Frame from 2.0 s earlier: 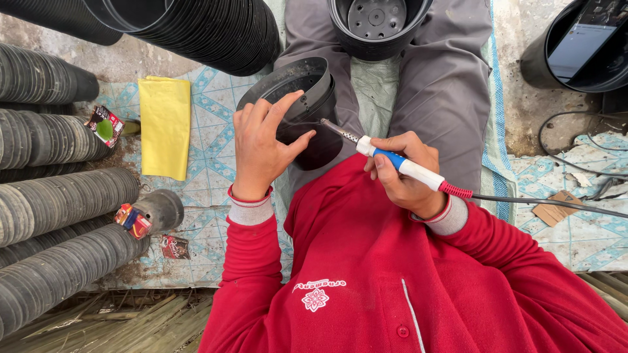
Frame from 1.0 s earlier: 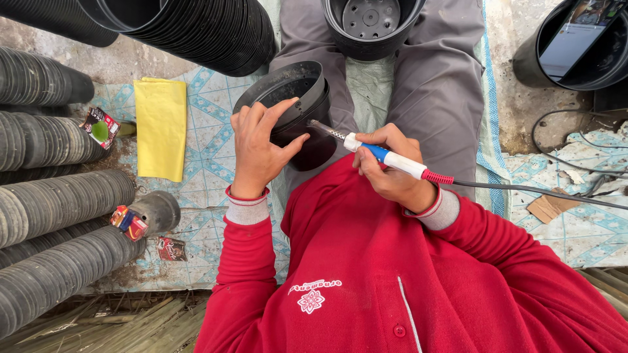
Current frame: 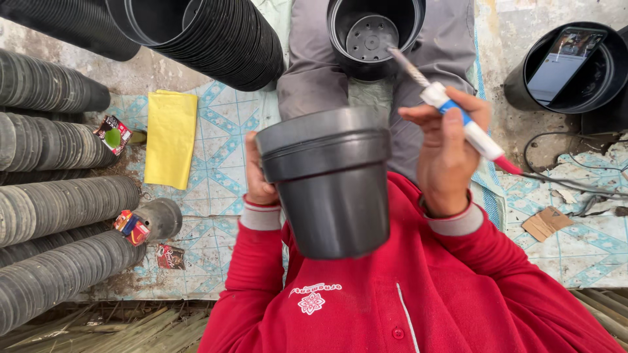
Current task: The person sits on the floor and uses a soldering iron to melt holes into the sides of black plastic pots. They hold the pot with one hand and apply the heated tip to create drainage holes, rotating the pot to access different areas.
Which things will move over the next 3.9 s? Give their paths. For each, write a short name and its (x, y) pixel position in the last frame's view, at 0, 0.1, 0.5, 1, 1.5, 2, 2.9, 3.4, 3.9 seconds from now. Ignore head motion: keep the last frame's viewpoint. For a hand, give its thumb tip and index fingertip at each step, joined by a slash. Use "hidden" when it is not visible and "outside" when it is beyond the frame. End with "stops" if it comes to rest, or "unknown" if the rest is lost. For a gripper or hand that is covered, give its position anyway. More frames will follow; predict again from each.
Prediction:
soldering iron with white and blue handle: (451, 110) (423, 107) (524, 95) (547, 89) (571, 59) (611, 95) (604, 88) (600, 97) (593, 85)
dusty gray-black plastic pot: (322, 127) (348, 132) (99, 60) outside outside outside outside (386, 20) (412, 32)
black plastic pot: (332, 196) (353, 204) (188, 49) outside stops
black plastic pot: (375, 34) (375, 34) (375, 34) (375, 34) (375, 34) (375, 34) (375, 34) (369, 71) (395, 61)
left hand: (277, 190)/(263, 131) (288, 191)/(282, 127) (154, 119)/(117, 99) (163, 31)/(140, 4) (318, 51)/(330, 37) (385, 38)/(382, 29) (399, 45)/(390, 25) (406, 35)/(395, 25) (397, 83)/(388, 69)
right hand: (456, 113)/(451, 97) (434, 109)/(426, 96) (542, 95)/(528, 77) (567, 93)/(552, 76) (594, 57)/(582, 39) outside/(622, 78) outside/(611, 75) (627, 103)/(602, 86) (617, 95)/(596, 73)

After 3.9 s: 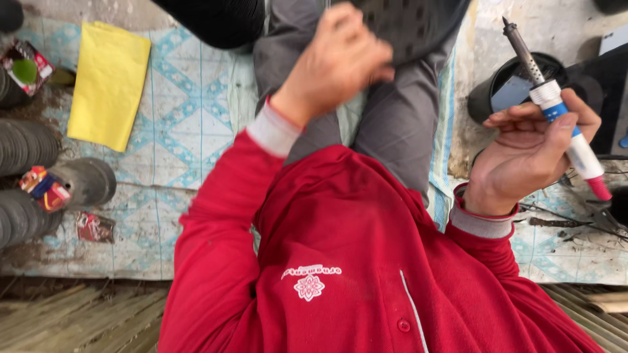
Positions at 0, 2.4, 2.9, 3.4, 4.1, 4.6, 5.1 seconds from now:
soldering iron with white and blue handle: (556, 115) (451, 116) (451, 117) (453, 116) (469, 103) (417, 161) (399, 154)
dusty gray-black plastic pot: (410, 24) (381, 114) (381, 114) (381, 114) (332, 67) stops
black plastic pot: (422, 49) (373, 162) (373, 162) (373, 162) (334, 124) stops
right hand: (574, 128)/(560, 104) (451, 113)/(457, 98) (449, 114)/(453, 101) (453, 112)/(458, 98) (466, 99)/(467, 85) (411, 150)/(409, 144) (393, 144)/(391, 139)

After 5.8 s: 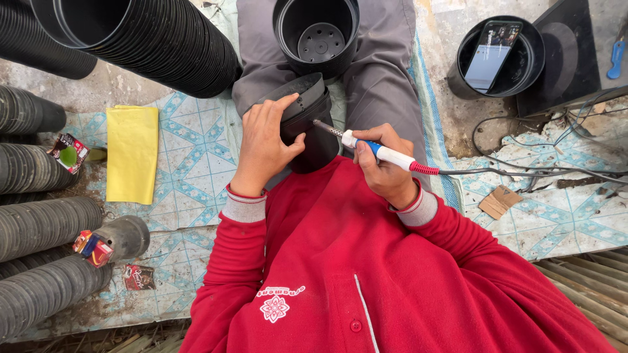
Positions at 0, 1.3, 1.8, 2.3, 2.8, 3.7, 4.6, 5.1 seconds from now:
soldering iron with white and blue handle: (369, 147) (378, 143) (377, 140) (376, 140) (426, 118) (363, 98) (368, 101) (368, 99)
dusty gray-black plastic pot: (297, 94) (295, 95) (293, 100) (292, 99) (280, 106) (251, 140) stops
black plastic pot: (310, 139) (308, 139) (303, 143) (302, 144) (293, 151) (234, 202) stops
left hand: (302, 136)/(294, 95) (305, 134)/(295, 96) (308, 135)/(300, 99) (310, 136)/(301, 102) (304, 143)/(295, 110) (274, 185)/(271, 172) unknown
right hand: (361, 140)/(359, 137) (365, 134)/(362, 131) (365, 132)/(363, 130) (362, 132)/(361, 131) (415, 107)/(411, 100) (356, 90)/(355, 80) (360, 93)/(359, 81) (362, 93)/(360, 82)

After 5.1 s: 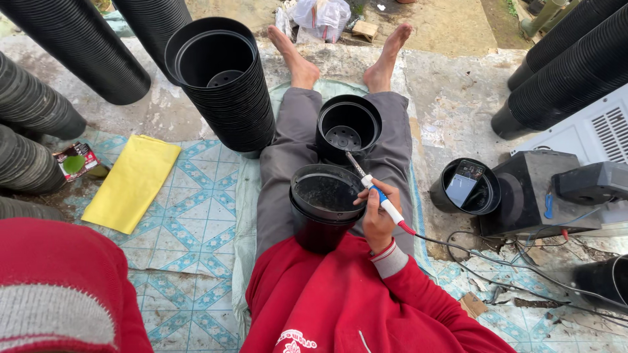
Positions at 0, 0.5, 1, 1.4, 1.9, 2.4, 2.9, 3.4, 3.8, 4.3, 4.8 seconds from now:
soldering iron with white and blue handle: (377, 194) (374, 196) (373, 188) (404, 180) (408, 187) (408, 244) (398, 243) (395, 241) (392, 242) (390, 240) (384, 238)
dusty gray-black plastic pot: (329, 192) (329, 192) (322, 190) (352, 205) (363, 191) (356, 183) (356, 185) (356, 185) (356, 185) (357, 185) (360, 188)
black plastic pot: (322, 230) (322, 230) (324, 226) (358, 247) (366, 227) (357, 215) (355, 215) (355, 215) (354, 215) (356, 216) (359, 217)
left hand: (213, 227)/(158, 177) (283, 255)/(248, 204) (318, 233)/(319, 206) (310, 247)/(311, 200) (351, 233)/(363, 196) (345, 215)/(351, 185) (343, 215)/(349, 184) (343, 216)/(348, 184) (341, 217)/(346, 186) stops
right hand: (373, 189)/(373, 180) (370, 191)/(370, 183) (369, 182)/(370, 174) (411, 176)/(401, 170) (405, 180)/(405, 174) (403, 235)/(402, 229) (392, 235)/(392, 232) (390, 234)/(389, 230) (385, 233)/(384, 229) (381, 231)/(383, 228) (377, 229)/(380, 226)

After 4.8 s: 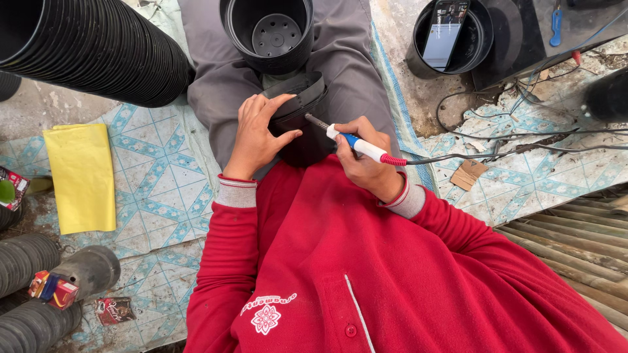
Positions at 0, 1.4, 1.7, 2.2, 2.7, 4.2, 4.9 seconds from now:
soldering iron with white and blue handle: (349, 141) (375, 115) (341, 146) (336, 144) (330, 146) (415, 104) (445, 86)
dusty gray-black plastic pot: (297, 93) (241, 95) (241, 97) (239, 96) (239, 98) (215, 119) outside
black plastic pot: (304, 135) (265, 142) (265, 142) (263, 142) (263, 144) (257, 143) outside
left hand: (300, 133)/(290, 96) (267, 145)/(255, 101) (263, 137)/(250, 95) (263, 138)/(249, 96) (262, 140)/(248, 100) (233, 152)/(221, 133) outside
right hand: (338, 134)/(340, 129) (368, 110)/(365, 100) (334, 139)/(329, 135) (327, 138)/(323, 134) (316, 139)/(316, 136) (409, 95)/(399, 91) (452, 73)/(438, 76)

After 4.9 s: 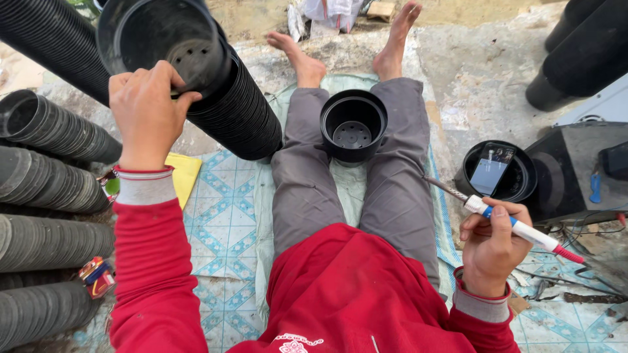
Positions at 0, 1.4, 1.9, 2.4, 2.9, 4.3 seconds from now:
soldering iron with white and blue handle: (496, 216) (609, 260) (608, 260) (449, 217) (456, 238) (429, 241)
dusty gray-black plastic pot: (160, 47) (359, 122) (352, 108) (363, 178) (371, 190) (367, 195)
black plastic pot: (209, 74) (224, 86) (224, 86) hidden hidden hidden
black plastic pot: (353, 125) (353, 125) (383, 134) (397, 207) (376, 222) (370, 227)
left hand: (196, 94)/(174, 91) (373, 153)/(367, 149) (363, 138)/(358, 129) (360, 222)/(349, 186) (368, 220)/(368, 186) (358, 223)/(362, 190)
right hand: (502, 207)/(490, 206) outside/(607, 256) outside/(607, 252) (450, 219)/(453, 205) (453, 230)/(448, 223) (420, 232)/(416, 230)

